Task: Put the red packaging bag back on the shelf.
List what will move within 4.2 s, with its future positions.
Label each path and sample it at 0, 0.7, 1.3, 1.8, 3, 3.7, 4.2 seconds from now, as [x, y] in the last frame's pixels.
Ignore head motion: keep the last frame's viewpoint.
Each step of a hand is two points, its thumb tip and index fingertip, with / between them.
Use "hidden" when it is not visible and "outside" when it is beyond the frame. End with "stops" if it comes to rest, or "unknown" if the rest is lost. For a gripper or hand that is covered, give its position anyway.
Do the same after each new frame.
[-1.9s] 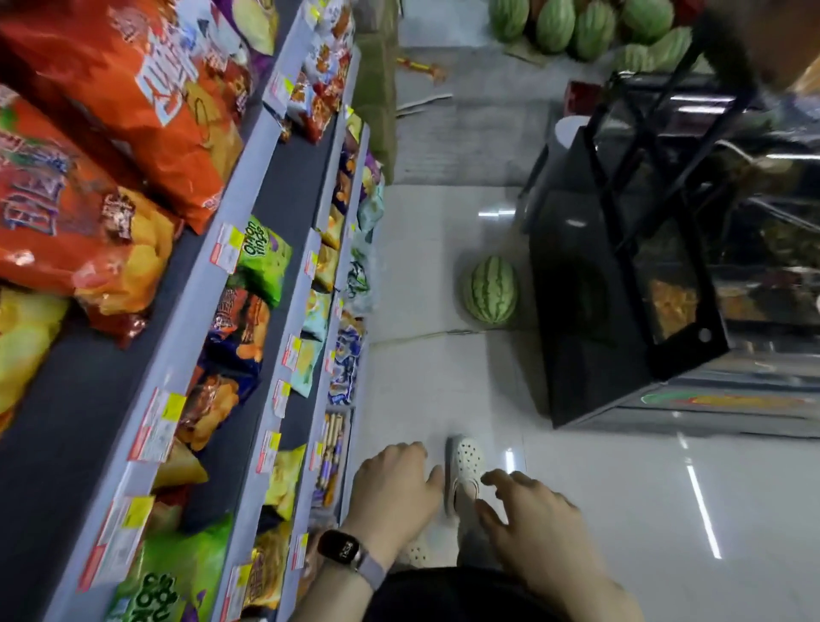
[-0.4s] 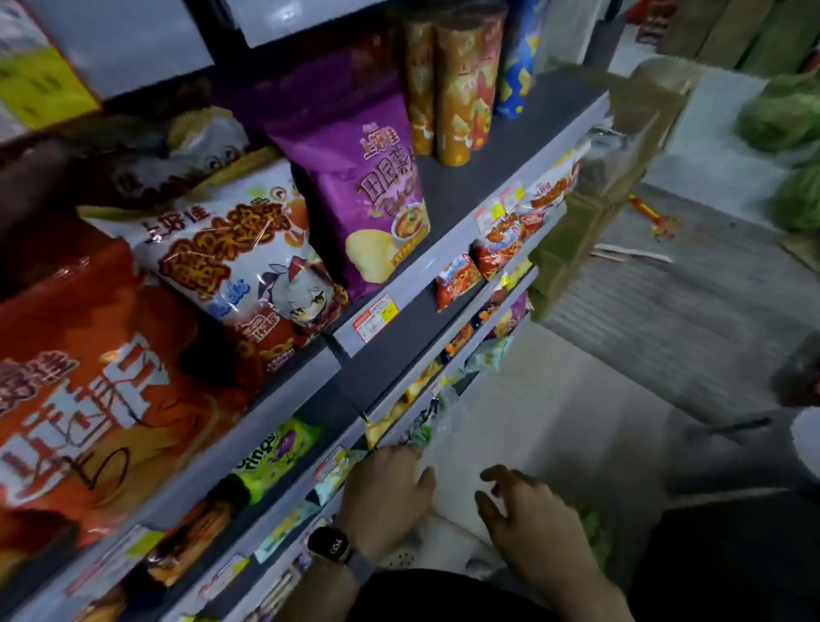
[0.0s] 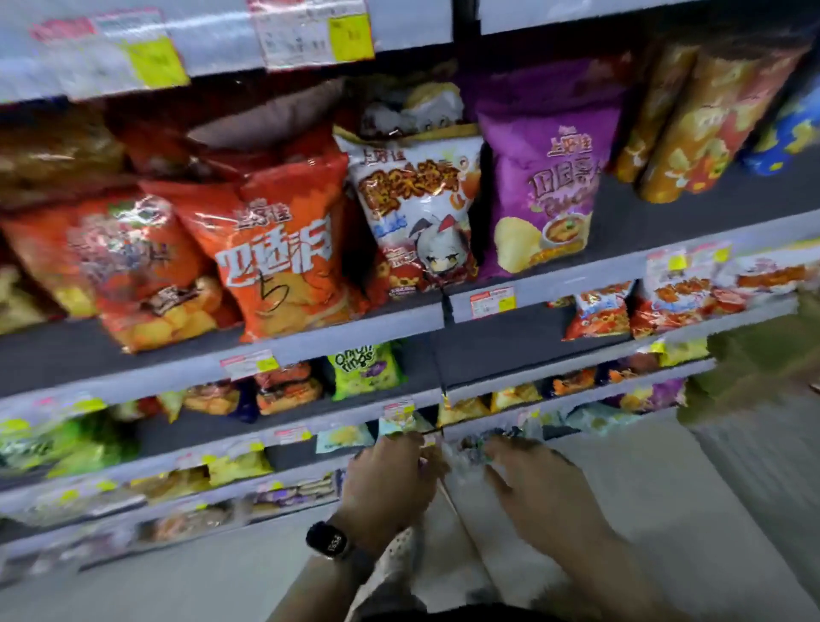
left hand: [434, 452]/[421, 452] outside unknown
right hand: [478, 458]/[480, 448] outside unknown

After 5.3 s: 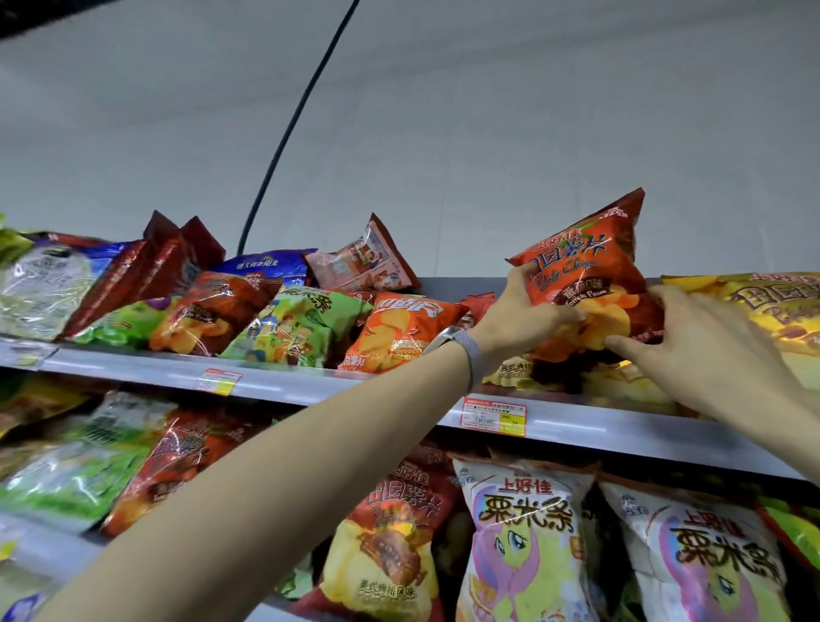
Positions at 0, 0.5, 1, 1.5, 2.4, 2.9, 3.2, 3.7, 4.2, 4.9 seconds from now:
red-orange tomato chip bag: [587, 282] [600, 278] [626, 290] [638, 270] [613, 252] [526, 285] [496, 306] [416, 336] [410, 338] [493, 323]
dark red steak chip bag: [510, 365] [510, 365] [510, 365] [514, 355] [611, 358] [596, 351] stops
orange chip bag with white lettering: [400, 333] [400, 333] [400, 333] [400, 333] [400, 333] [410, 336] [369, 234] [357, 252] [360, 255] [388, 304]
left hand: [579, 318]/[529, 271] [570, 329]/[547, 267] [595, 336]/[568, 286] [609, 280]/[584, 271] [537, 343]/[544, 321] [425, 331]/[381, 287] [380, 226]/[328, 211] [378, 241]/[326, 217] [383, 252]/[331, 222] [409, 303]/[369, 266]
right hand: [599, 338]/[646, 300] [616, 336]/[655, 307] [647, 336]/[690, 297] [658, 309]/[702, 262] [650, 277]/[696, 244] [552, 300]/[584, 285] [515, 318]/[541, 306] [417, 375]/[451, 354] [401, 344]/[442, 349] [493, 344]/[546, 317]

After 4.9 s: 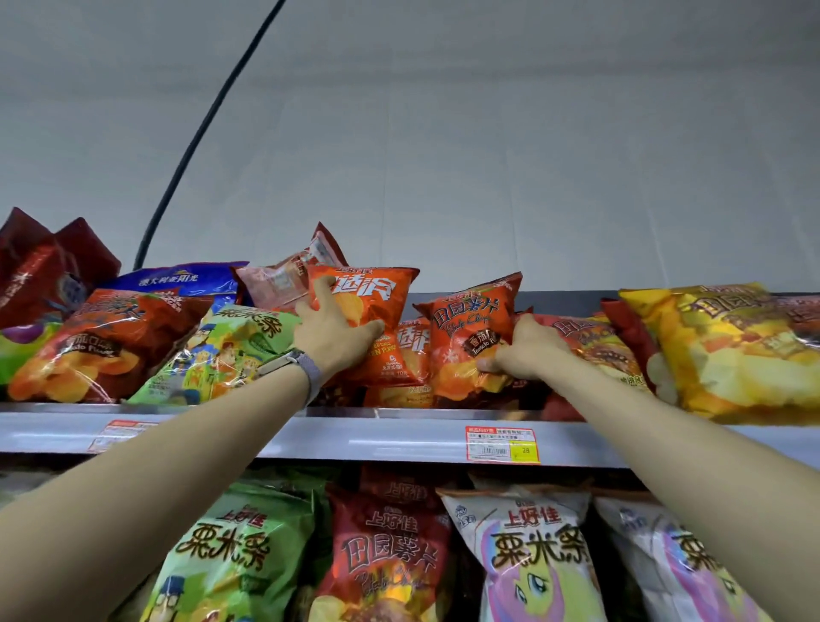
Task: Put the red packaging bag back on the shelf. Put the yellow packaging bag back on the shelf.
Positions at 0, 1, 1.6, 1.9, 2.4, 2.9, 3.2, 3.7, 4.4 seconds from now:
red-orange tomato chip bag: [470, 340] [394, 377] [366, 349] stops
orange chip bag with white lettering: [363, 323] [459, 258] [486, 344] [474, 353] [465, 355] stops
red-orange tomato chip bag: [109, 346] [109, 346] [109, 346] [109, 346] [109, 346] [109, 346] [131, 340] [137, 330] outside
green corn stick bag: [220, 355] [220, 355] [220, 355] [220, 355] [220, 355] [220, 355] [221, 356] [253, 295] [106, 347]
left hand: [385, 321]/[333, 281] [475, 256]/[416, 220] [534, 354]/[456, 305] [499, 386]/[444, 320] [423, 376]/[410, 385] [195, 354]/[195, 347] [121, 350]/[58, 305] [127, 339]/[65, 320] outside
right hand: [475, 362]/[521, 332] [399, 390]/[438, 377] [521, 396]/[525, 372] [504, 392]/[510, 387] [444, 364]/[454, 359] [273, 360]/[293, 372] [202, 364]/[268, 369] [224, 336]/[305, 267] [63, 374]/[163, 318]

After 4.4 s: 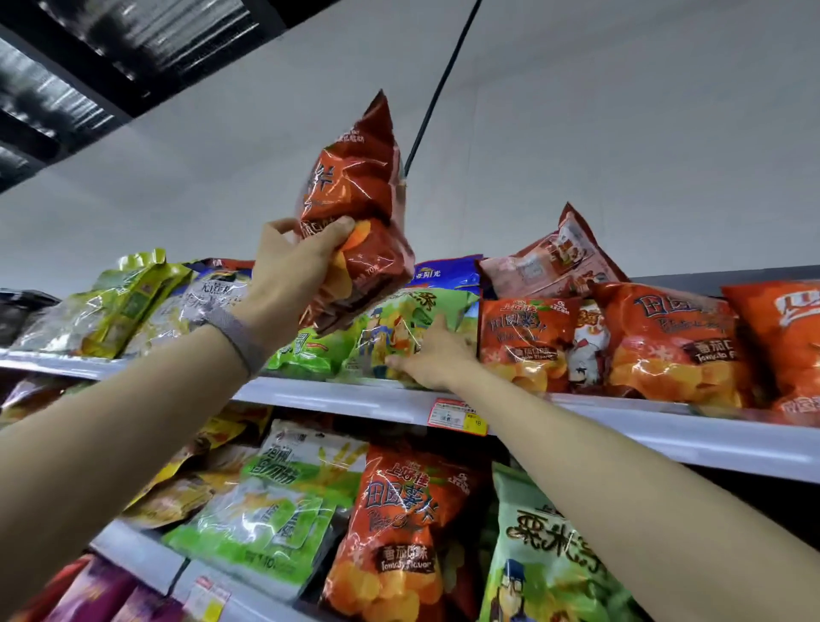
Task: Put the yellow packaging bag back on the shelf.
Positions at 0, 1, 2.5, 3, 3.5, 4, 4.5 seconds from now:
red-orange tomato chip bag: [356, 218] [541, 328] outside stops
green corn stick bag: [410, 333] [392, 324] stops
left hand: [353, 218]/[308, 226] [558, 336]/[481, 309] outside outside outside outside outside
right hand: [387, 355]/[444, 308] [580, 388]/[593, 395] unknown

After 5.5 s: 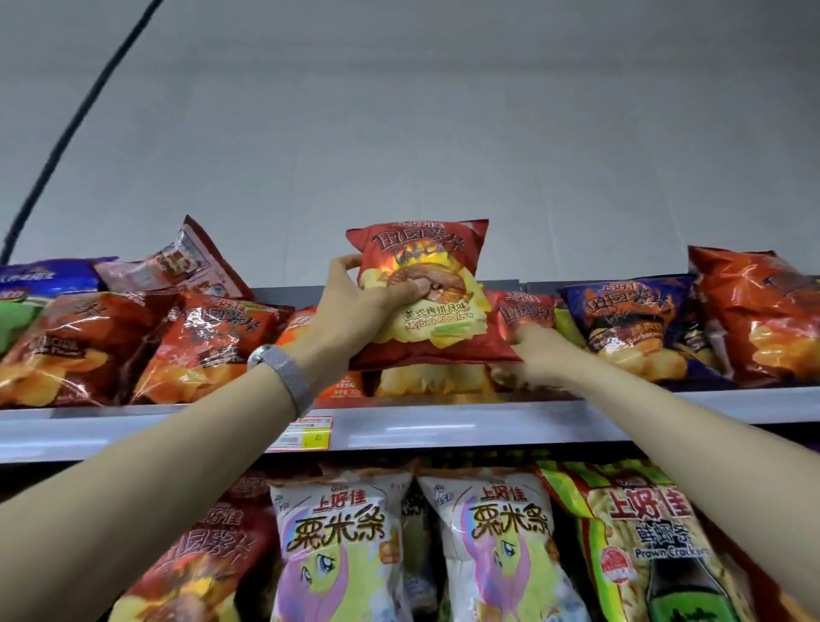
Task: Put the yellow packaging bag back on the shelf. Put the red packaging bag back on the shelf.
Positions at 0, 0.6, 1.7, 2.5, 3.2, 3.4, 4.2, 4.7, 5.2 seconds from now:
dark red steak chip bag: [427, 292] [531, 323] [540, 327] [540, 327] [540, 327] [540, 327] [540, 327] hidden hidden
yellow honey butter chip bag: [433, 376] [420, 328] [420, 328] [420, 328] hidden hidden hidden hidden hidden
red-orange tomato chip bag: [762, 314] [762, 314] [762, 314] [783, 313] [763, 273] [756, 249] outside outside outside
dark blue barbecue chip bag: outside outside outside outside outside outside [754, 313] [761, 310] [761, 310]
left hand: [428, 292]/[373, 262] [561, 342]/[488, 286] [605, 346]/[581, 330] outside/[711, 288] [815, 270]/[709, 252] [815, 242]/[700, 231] outside outside/[807, 299] outside/[817, 321]
right hand: [492, 350]/[503, 363] [591, 372]/[597, 368] [642, 383]/[637, 369] outside outside outside outside outside outside

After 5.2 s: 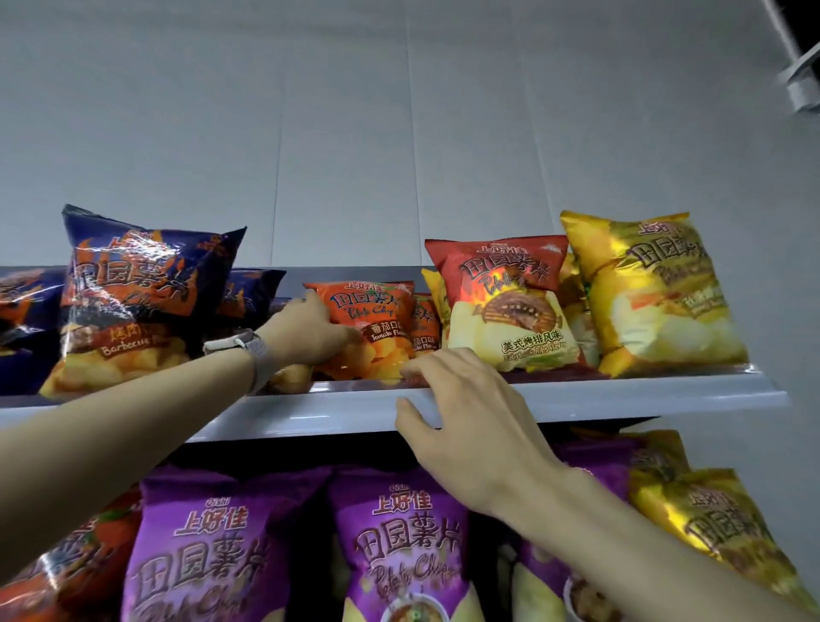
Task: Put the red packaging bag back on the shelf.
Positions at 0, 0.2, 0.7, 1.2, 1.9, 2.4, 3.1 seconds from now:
dark red steak chip bag: [506, 305] [506, 305] [506, 305] [506, 304] [473, 160] [591, 200] [633, 274]
yellow honey butter chip bag: [653, 295] [653, 295] [635, 288] [637, 287] [485, 325] [482, 305] [511, 285]
left hand: [371, 330]/[336, 316] [375, 335]/[377, 325] [508, 317]/[434, 313] [528, 319]/[501, 330] [507, 181]/[434, 172] [627, 220]/[521, 186] [665, 267]/[590, 260]
right hand: [403, 397]/[403, 376] [425, 385]/[428, 367] [626, 298]/[650, 247] [628, 307]/[716, 261] [454, 322]/[554, 272] [530, 344]/[578, 318] [664, 302]/[644, 301]

